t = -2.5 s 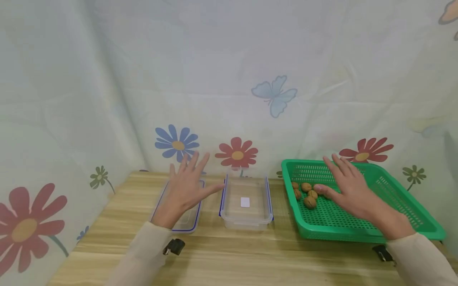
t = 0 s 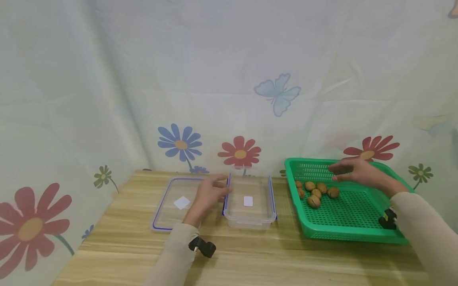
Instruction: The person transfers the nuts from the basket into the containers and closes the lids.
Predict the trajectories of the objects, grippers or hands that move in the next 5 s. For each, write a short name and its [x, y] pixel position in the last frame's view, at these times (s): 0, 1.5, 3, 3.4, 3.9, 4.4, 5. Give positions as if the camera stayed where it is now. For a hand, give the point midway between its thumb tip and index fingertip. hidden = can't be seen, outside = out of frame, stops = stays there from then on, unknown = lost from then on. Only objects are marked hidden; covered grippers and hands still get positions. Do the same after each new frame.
brown walnut: [333, 193] [334, 193] [314, 163] [295, 168] [270, 177] [249, 189] [237, 206]
right hand: [323, 173] [325, 191] [308, 163] [290, 168] [267, 177] [246, 187] [231, 204]

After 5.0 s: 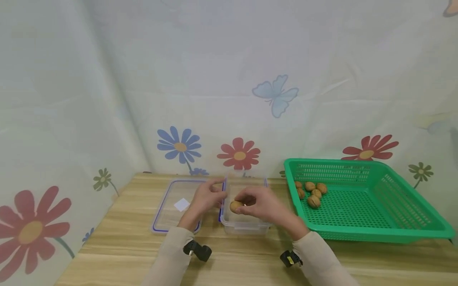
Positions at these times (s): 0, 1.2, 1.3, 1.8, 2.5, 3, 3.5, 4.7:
brown walnut: [236, 207] [233, 220] [233, 220] [233, 222] stops
right hand: [231, 205] [228, 217] [228, 217] [231, 211] [257, 176] [282, 158] [299, 160] [313, 180]

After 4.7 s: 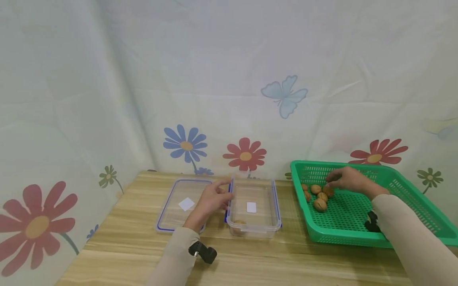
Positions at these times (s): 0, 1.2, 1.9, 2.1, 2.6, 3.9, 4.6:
brown walnut: [328, 191] [330, 191] [320, 173] [314, 169] [303, 169] [264, 199] [252, 216]
right hand: [319, 183] [322, 188] [311, 172] [306, 168] [297, 168] [258, 197] [245, 214]

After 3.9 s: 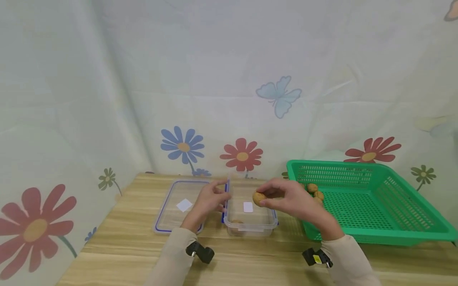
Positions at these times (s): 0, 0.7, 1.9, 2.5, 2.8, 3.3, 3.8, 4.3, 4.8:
brown walnut: [259, 198] [248, 216] [251, 222] [251, 226] stops
right hand: [254, 197] [242, 214] [241, 219] [243, 213] [246, 204] [268, 181] [289, 166] [304, 169] [309, 182]

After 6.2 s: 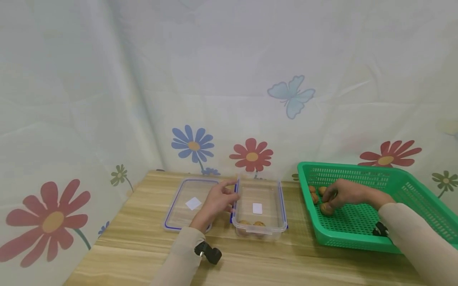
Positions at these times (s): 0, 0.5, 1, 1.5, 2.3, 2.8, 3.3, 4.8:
brown walnut: [327, 208] [327, 208] [326, 192] [327, 177] [304, 186] [288, 193] [275, 203] [271, 221]
right hand: [318, 203] [317, 204] [319, 189] [321, 177] [301, 183] [286, 191] [271, 200] [263, 218]

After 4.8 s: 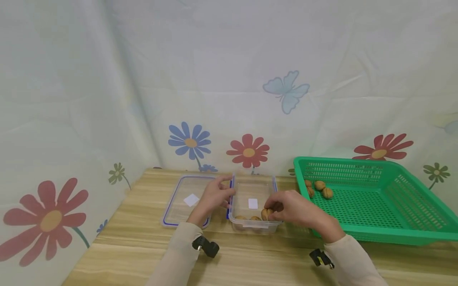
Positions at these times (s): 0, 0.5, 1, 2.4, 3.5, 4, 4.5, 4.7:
right hand: [261, 212] [261, 212] [260, 213] [261, 213] [261, 212] [262, 205] [283, 178] [294, 167]

